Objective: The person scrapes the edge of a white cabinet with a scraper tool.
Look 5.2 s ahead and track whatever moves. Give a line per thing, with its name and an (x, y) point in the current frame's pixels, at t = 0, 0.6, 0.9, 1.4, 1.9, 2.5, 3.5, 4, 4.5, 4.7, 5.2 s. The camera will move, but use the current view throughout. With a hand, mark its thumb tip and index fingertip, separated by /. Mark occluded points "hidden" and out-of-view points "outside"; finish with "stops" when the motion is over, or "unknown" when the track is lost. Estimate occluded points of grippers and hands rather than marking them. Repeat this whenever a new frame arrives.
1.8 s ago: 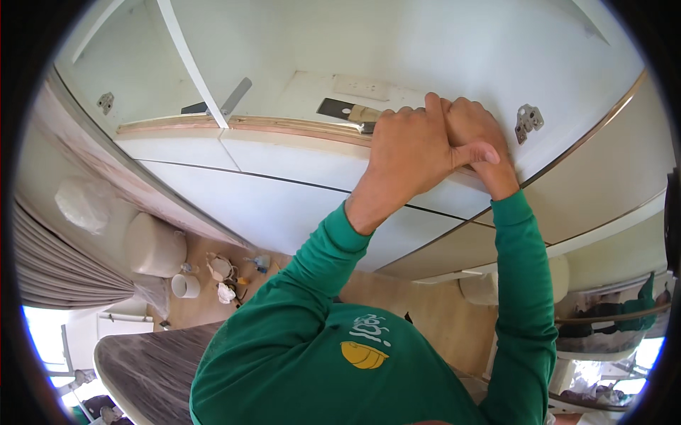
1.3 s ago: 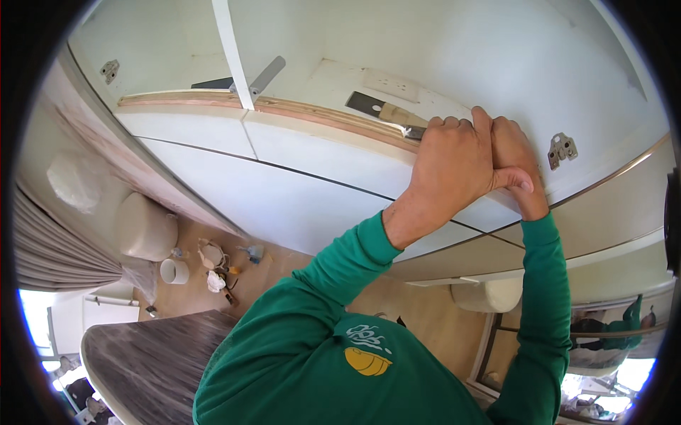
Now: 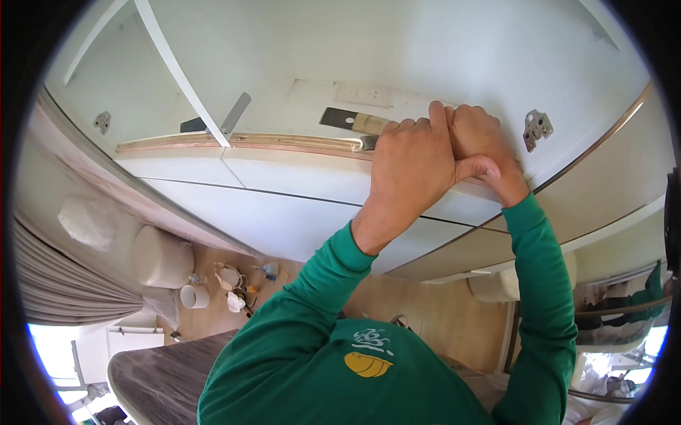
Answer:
metal chisel scraper: (369, 142) (359, 140) (370, 132) (374, 132) (368, 140) (356, 140) (400, 132) (401, 135) (381, 143) (378, 147) (377, 134)
left hand: (494, 177)/(435, 116) (489, 172)/(431, 115) (497, 166)/(436, 120) (495, 173)/(437, 121) (491, 174)/(437, 121) (476, 166)/(424, 109) (345, 121)/(336, 124) (349, 150)/(347, 139) (500, 194)/(445, 112) (500, 192)/(444, 113) (501, 173)/(437, 97)
right hand: (443, 127)/(454, 136) (441, 131)/(448, 137) (444, 133)/(451, 129) (444, 121)/(453, 126) (442, 123)/(452, 138) (433, 129)/(443, 143) (448, 126)/(448, 128) (447, 126)/(446, 128) (451, 141)/(465, 143) (449, 144)/(463, 145) (441, 124)/(460, 127)

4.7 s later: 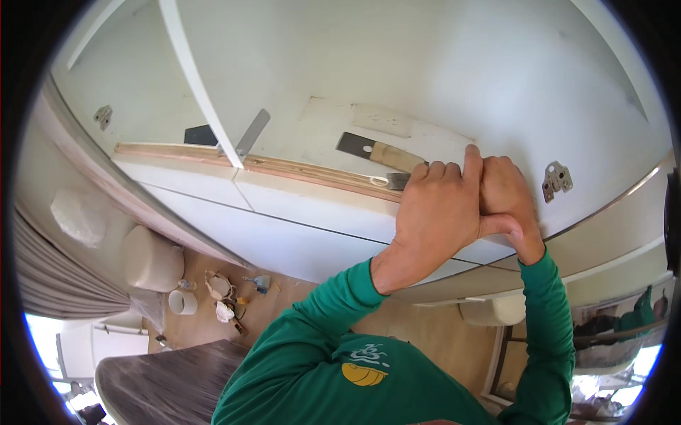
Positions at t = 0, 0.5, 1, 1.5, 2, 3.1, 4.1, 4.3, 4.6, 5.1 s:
metal chisel scraper: (398, 182) (399, 169) (399, 174) (390, 175) (412, 171) (420, 168) (392, 173) (387, 175) (381, 179) (360, 168)
left hand: (514, 239)/(469, 156) (519, 221)/(466, 140) (522, 215)/(467, 165) (509, 219)/(456, 162) (528, 219)/(466, 169) (530, 217)/(470, 169) (511, 221)/(456, 164) (509, 220)/(456, 162) (506, 219)/(457, 154) (488, 218)/(449, 130)
right hand: (467, 184)/(480, 185) (463, 164)/(480, 169) (471, 169)/(484, 166) (458, 177)/(469, 170) (474, 168)/(488, 165) (481, 170)/(490, 161) (466, 165)/(478, 167) (464, 164)/(476, 167) (458, 168)/(468, 172) (438, 162)/(450, 163)

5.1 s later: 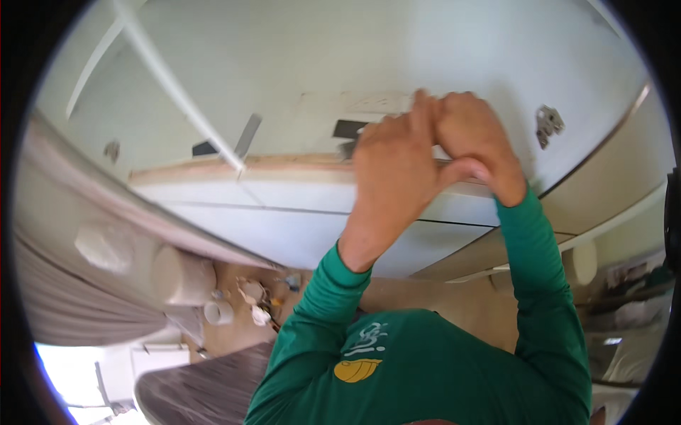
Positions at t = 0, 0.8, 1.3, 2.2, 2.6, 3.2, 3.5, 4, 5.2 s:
metal chisel scraper: (348, 150) (439, 159) (419, 152) (411, 153) (401, 148) (404, 154) (389, 145) (395, 148) (405, 143)
left hand: (479, 174)/(421, 95) (371, 220)/(365, 189) (219, 183)/(186, 169) (248, 164)/(225, 153) (227, 165)/(224, 155) (225, 173)/(224, 156) (218, 167)/(218, 156) (221, 169)/(218, 166) (213, 166)/(216, 159)
right hand: (424, 130)/(437, 129) (472, 173)/(458, 145) (457, 159)/(434, 141) (452, 161)/(426, 143) (442, 155)/(418, 137) (445, 161)/(422, 142) (431, 153)/(409, 137) (432, 154)/(410, 139) (451, 142)/(427, 132)

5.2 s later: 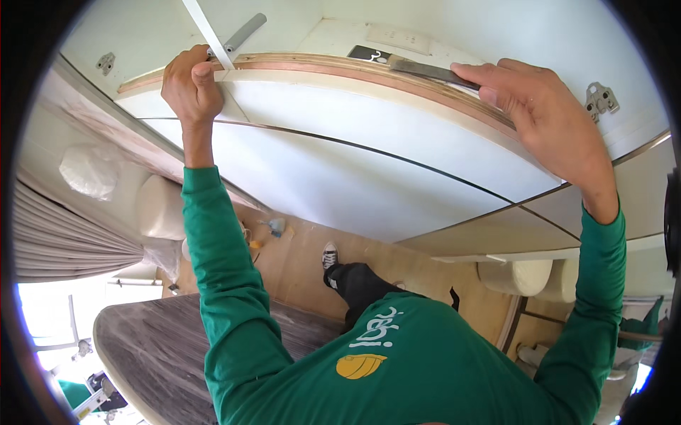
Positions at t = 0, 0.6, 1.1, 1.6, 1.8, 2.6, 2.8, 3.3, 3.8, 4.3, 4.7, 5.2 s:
metal chisel scraper: (438, 73) (441, 74) (426, 66) (426, 70) (422, 69) (423, 68) (423, 66) (405, 58) (422, 72) (424, 70) (409, 64) (427, 6)
left hand: (201, 59)/(211, 63) (202, 57)/(213, 63) (201, 56)/(211, 63) (200, 58)/(209, 67) (201, 57)/(212, 66) (199, 59)/(211, 60) (197, 59)/(211, 56) (194, 59)/(209, 61) (198, 60)/(208, 66) (201, 60)/(207, 70) (203, 58)/(207, 70) (197, 44)/(198, 46)
right hand: (494, 87)/(467, 69) (495, 89)/(464, 65) (477, 82)/(450, 62) (480, 82)/(450, 60) (475, 82)/(449, 60) (476, 78)/(452, 62) (470, 76)/(443, 61) (441, 68)/(421, 52) (469, 79)/(450, 65) (471, 83)/(451, 68) (454, 79)/(435, 66) (461, 34)/(449, 16)

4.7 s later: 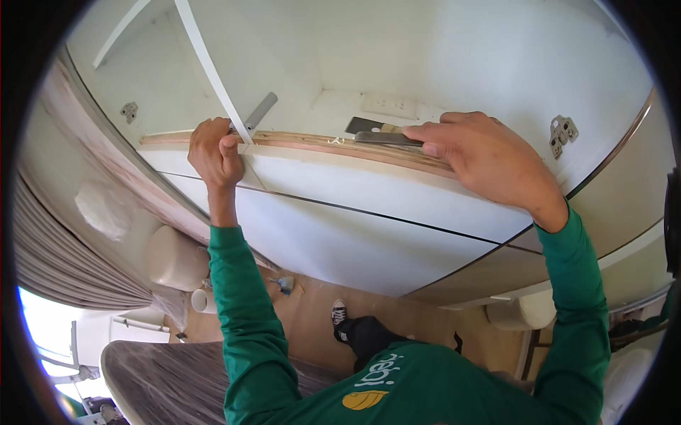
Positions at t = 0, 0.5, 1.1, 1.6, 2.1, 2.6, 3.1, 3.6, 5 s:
metal chisel scraper: (396, 138) (407, 83) (433, 109) (445, 99) (436, 106) (429, 101) (430, 99) (458, 72) (430, 156)
left hand: (227, 132)/(227, 140) (222, 120)/(220, 119) (324, 151)/(337, 141) (412, 207)/(418, 150) (389, 152)/(378, 146) (345, 142)/(347, 143) (297, 155)/(298, 123) (286, 184)/(295, 159) (201, 98)/(208, 87)
right hand: (433, 147)/(418, 136) (436, 105)/(426, 87) (456, 123)/(454, 110) (467, 116)/(466, 110) (460, 118)/(458, 116) (452, 121)/(451, 127) (447, 123)/(449, 128) (482, 110)/(483, 88) (473, 166)/(452, 154)

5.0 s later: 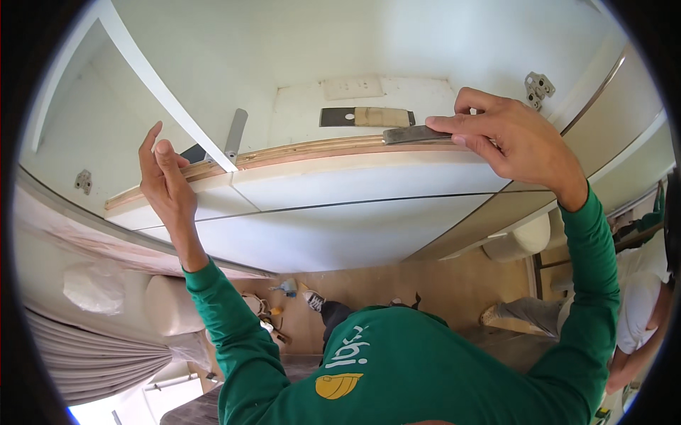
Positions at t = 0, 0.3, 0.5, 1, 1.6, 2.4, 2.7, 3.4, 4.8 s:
metal chisel scraper: (421, 134) (409, 133) (417, 131) (409, 130) (410, 130) (408, 128) (404, 128) (396, 130) (415, 65)
left hand: (160, 139)/(161, 125) (159, 140)/(159, 123) (158, 142)/(157, 125) (157, 146)/(154, 125) (155, 151)/(154, 127) (156, 155)/(155, 128) (156, 156)/(154, 130) (157, 156)/(154, 129) (363, 143)/(355, 140)
right hand: (465, 135)/(441, 127) (456, 132)/(431, 124) (459, 131)/(434, 124) (454, 131)/(429, 122) (453, 128)/(423, 120) (448, 126)/(420, 117) (449, 125)/(419, 118) (438, 130)/(406, 120) (442, 80)/(438, 51)

